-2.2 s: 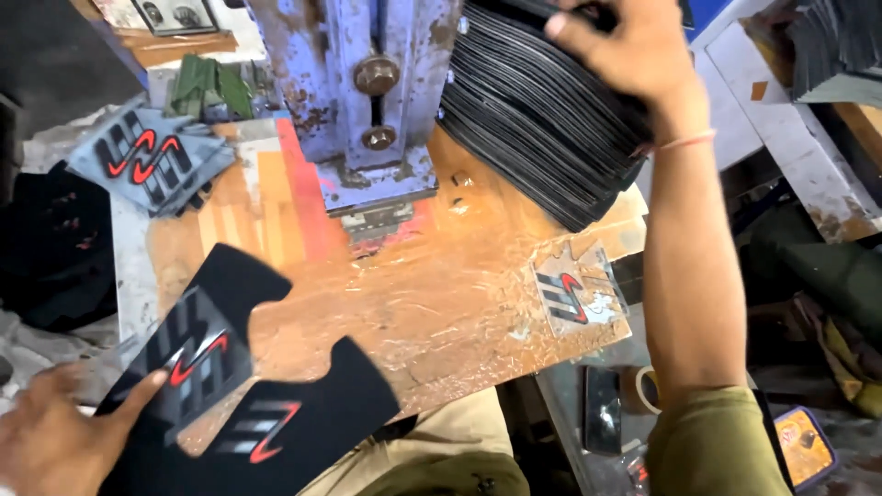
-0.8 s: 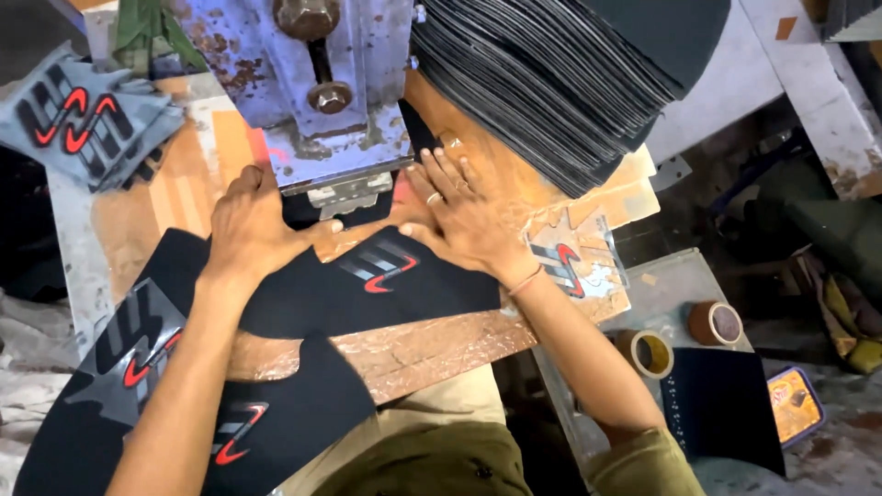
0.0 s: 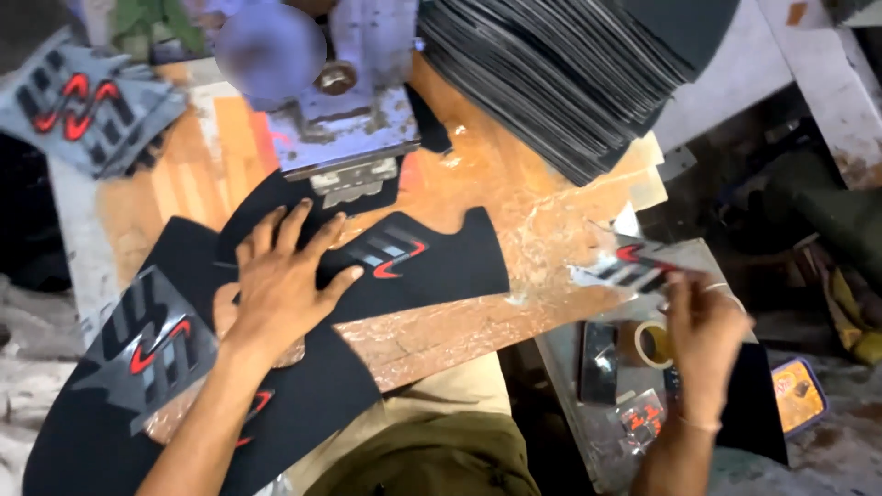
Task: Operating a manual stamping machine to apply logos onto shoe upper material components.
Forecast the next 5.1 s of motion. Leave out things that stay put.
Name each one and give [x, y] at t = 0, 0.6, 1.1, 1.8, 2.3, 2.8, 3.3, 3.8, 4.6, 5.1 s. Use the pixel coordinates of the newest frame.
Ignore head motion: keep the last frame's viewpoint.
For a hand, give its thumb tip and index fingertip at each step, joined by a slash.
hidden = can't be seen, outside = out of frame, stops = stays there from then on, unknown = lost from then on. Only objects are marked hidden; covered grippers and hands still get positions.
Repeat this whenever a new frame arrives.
black shoe upper with logo: [172, 448] [172, 448] [172, 448] [172, 448] [172, 448] [175, 423] [178, 399] [181, 376] hidden hidden
black shoe upper with logo: [351, 269] [332, 267] [332, 265] [330, 263] [336, 249] [313, 220] stops
clear logo transfer sheet: [149, 347] [149, 347] [149, 347] [149, 347] [149, 347] [227, 357] [303, 366] [377, 375] hidden hidden
clear logo transfer sheet: [637, 267] [363, 200] [354, 178] [353, 179] [357, 163] hidden hidden hidden hidden hidden
clear logo transfer sheet: [76, 106] [76, 106] [76, 106] [76, 106] [76, 106] hidden hidden hidden [86, 79] [57, 80]
left hand: [355, 269]/[338, 216] [353, 257]/[328, 210] [352, 253]/[311, 199] [351, 254]/[308, 197] [337, 253]/[301, 189] unknown
right hand: [662, 275]/[659, 275] [402, 187]/[396, 171] [400, 183]/[405, 157] [395, 183]/[400, 160] [409, 186]/[411, 184] [423, 294]/[419, 283] [282, 281]/[288, 275] [434, 361]/[436, 358] [466, 267]/[470, 256] [461, 268]/[463, 255]

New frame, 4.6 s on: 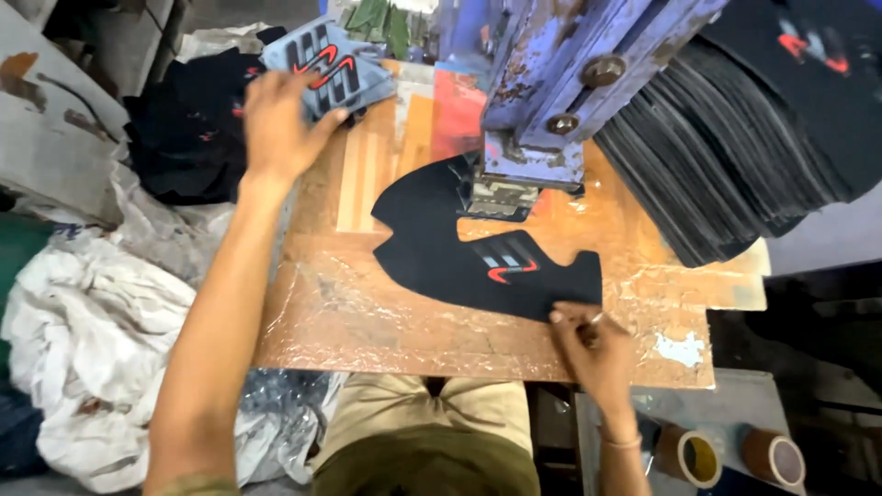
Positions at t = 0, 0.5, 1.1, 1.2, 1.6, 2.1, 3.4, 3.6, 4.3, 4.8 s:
black shoe upper with logo: [455, 255] [455, 255] [446, 264] [444, 259] [322, 329] [255, 348] stops
black shoe upper with logo: [806, 62] [806, 62] [806, 62] [806, 62] [832, 54] [545, 259] [460, 253] [464, 254] [447, 262] [452, 255]
clear logo transfer sheet: hidden hidden hidden hidden [338, 253] [285, 254] stops
clear logo transfer sheet: [327, 69] [322, 66] [638, 318] [658, 315] [658, 315] [658, 315] [658, 315] [658, 315] [586, 289] [492, 199]
left hand: [336, 117]/[312, 81] [304, 59]/[306, 59] [465, 176]/[435, 150] [466, 178]/[443, 156] [316, 244]/[287, 236] [389, 199]/[416, 192] [459, 219]/[432, 153] [471, 218]/[439, 159] [464, 262]/[463, 212] [468, 259]/[451, 192]
right hand: [560, 314]/[566, 306] [555, 314]/[559, 303] [664, 339]/[691, 326] [708, 322]/[757, 305] [773, 84]/[806, 56] [577, 361]/[563, 330] [523, 231]/[552, 189] [543, 226]/[570, 190] [627, 321]/[624, 302] [527, 206]/[528, 196]

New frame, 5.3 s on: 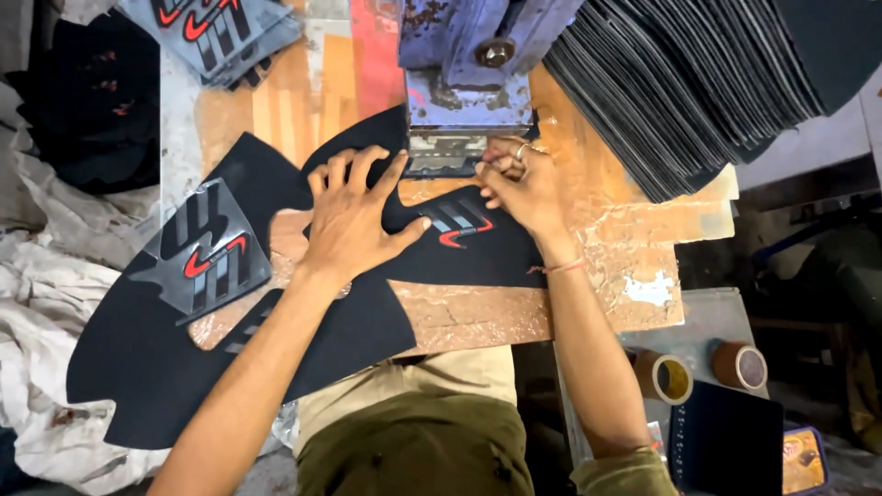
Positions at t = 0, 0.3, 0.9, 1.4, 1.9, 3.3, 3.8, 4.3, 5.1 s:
black shoe upper with logo: [186, 365] [186, 365] [186, 365] [247, 399] [328, 315] [77, 72] hidden hidden hidden
black shoe upper with logo: [400, 234] [403, 232] [407, 226] [407, 226] [407, 226] [407, 226] [407, 226] [402, 225] [242, 344]
black shoe upper with logo: [820, 34] [820, 34] [820, 34] [820, 34] [820, 34] [820, 34] [820, 34] [820, 34] outside
clear logo transfer sheet: [207, 255] [207, 255] [207, 255] [211, 352] [337, 242] hidden hidden hidden hidden
clear logo transfer sheet: [444, 158] [441, 160] hidden hidden hidden hidden hidden hidden [236, 276]
clear logo transfer sheet: [200, 17] [200, 17] [200, 17] [200, 17] hidden [218, 6] [348, 128] [602, 275] [606, 277]
left hand: [424, 227]/[401, 157] [426, 226]/[402, 157] [395, 212]/[377, 143] [167, 308]/[146, 257] [330, 225]/[327, 197] [259, 46]/[225, 12] [329, 195]/[331, 194] [403, 114]/[387, 96] [235, 278]/[192, 229]
right hand: [480, 167]/[484, 148] [482, 166]/[485, 148] [488, 172]/[497, 142] [509, 297]/[513, 274] [347, 214]/[348, 201] [526, 267]/[529, 259] [517, 268]/[502, 245] [635, 276]/[652, 264] outside

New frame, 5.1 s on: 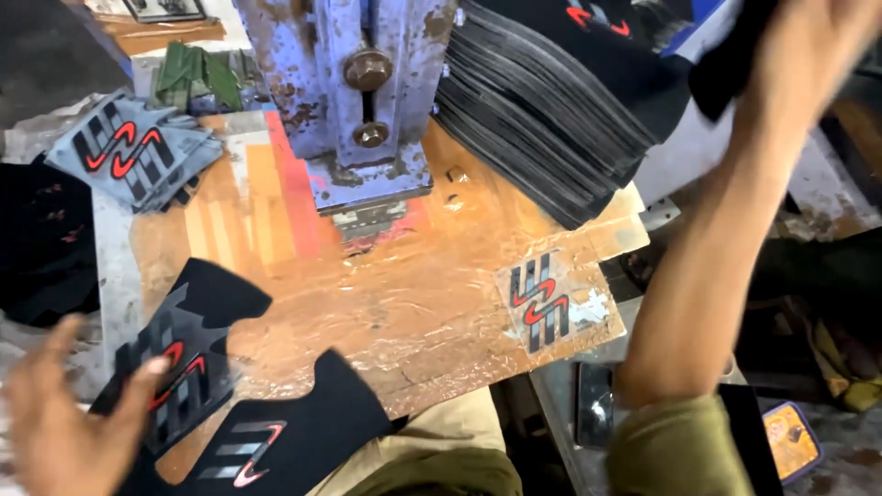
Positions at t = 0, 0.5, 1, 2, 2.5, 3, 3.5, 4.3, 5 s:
black shoe upper with logo: [193, 441] [143, 486] [143, 486] [143, 486] [143, 486] [143, 486] [143, 486] [168, 473] [283, 401]
black shoe upper with logo: [744, 55] [337, 378] [337, 311] [326, 305] [315, 305] [308, 296] [315, 292] [324, 288] [324, 288]
clear logo transfer sheet: [179, 372] [148, 363] [148, 363] [148, 363] [148, 363] [148, 363] [148, 363] [179, 361] [261, 315]
clear logo transfer sheet: [540, 300] [540, 300] [540, 300] [561, 314] [372, 223] [373, 219] [366, 221] hidden hidden
left hand: [179, 374]/[130, 334] [355, 347]/[318, 273] [348, 264]/[305, 195] [361, 298]/[336, 244] [362, 297]/[317, 233] [362, 284]/[324, 224] [362, 287]/[322, 228] [190, 326]/[121, 271] [259, 284]/[232, 270]
right hand: outside [435, 436]/[415, 390] [401, 258]/[412, 202] [611, 310]/[611, 298] [401, 220]/[408, 215] [411, 220]/[411, 201] [411, 221]/[407, 202] [457, 301]/[457, 287] [309, 271]/[270, 237]

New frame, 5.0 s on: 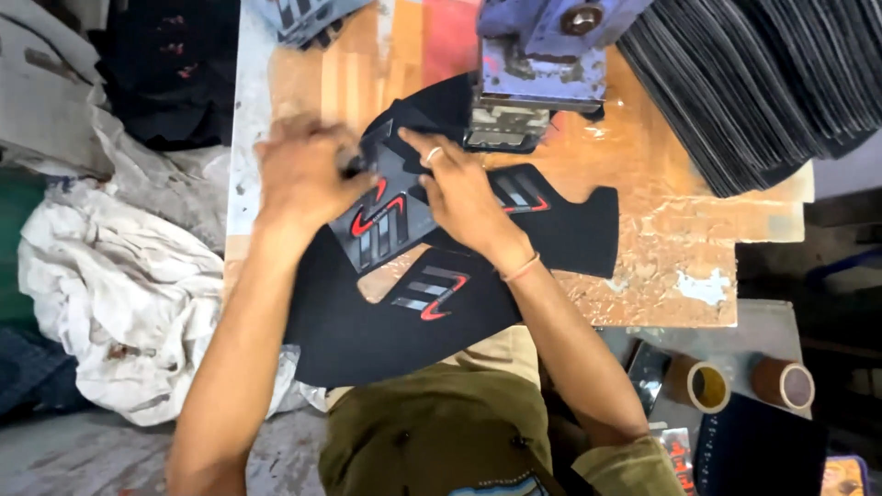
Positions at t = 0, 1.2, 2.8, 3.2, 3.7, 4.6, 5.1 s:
black shoe upper with logo: [489, 186] [489, 186] [275, 305] [242, 320] stops
black shoe upper with logo: hidden hidden outside outside [456, 292] [458, 201] [436, 207]
clear logo transfer sheet: hidden hidden [277, 219] [259, 215] stops
clear logo transfer sheet: hidden [626, 221] [699, 258] [699, 258] [699, 258] [699, 258] [694, 277]
right hand: [428, 178]/[405, 129] [656, 240]/[674, 211] outside outside [538, 307]/[542, 277] [561, 225]/[603, 167] [692, 297]/[703, 281]

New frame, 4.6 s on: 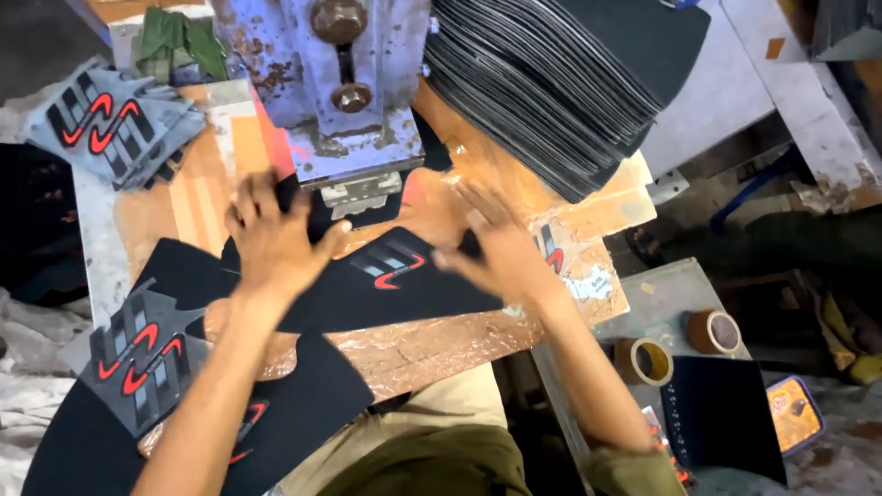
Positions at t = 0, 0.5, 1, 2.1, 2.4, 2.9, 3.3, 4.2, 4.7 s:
black shoe upper with logo: [158, 448] [158, 448] [158, 448] [158, 448] [158, 448] [158, 448] [158, 448] [279, 388] [285, 373]
black shoe upper with logo: [338, 276] [313, 290] [314, 287] [316, 291] [312, 287] [318, 290] [320, 292] [332, 270] [332, 270]
clear logo transfer sheet: [135, 358] [135, 358] [135, 358] [135, 358] [135, 358] [135, 358] [135, 358] [255, 343] [267, 343]
clear logo transfer sheet: [551, 255] [540, 284] [332, 270] [360, 204] [356, 203] [355, 209] [356, 210] hidden hidden
left hand: [347, 238]/[304, 193] [359, 284]/[340, 228] [356, 278]/[335, 225] [352, 275]/[316, 224] [353, 275]/[315, 223] [352, 278]/[317, 226] [354, 281]/[320, 228] [221, 331]/[192, 314] [283, 379]/[275, 375]
right hand: [441, 265]/[461, 202] [552, 299]/[549, 285] [379, 258]/[377, 236] [403, 210]/[403, 190] [402, 208]/[402, 191] [403, 215]/[401, 192] [402, 217]/[400, 196] [364, 324]/[357, 300] [321, 250]/[279, 232]

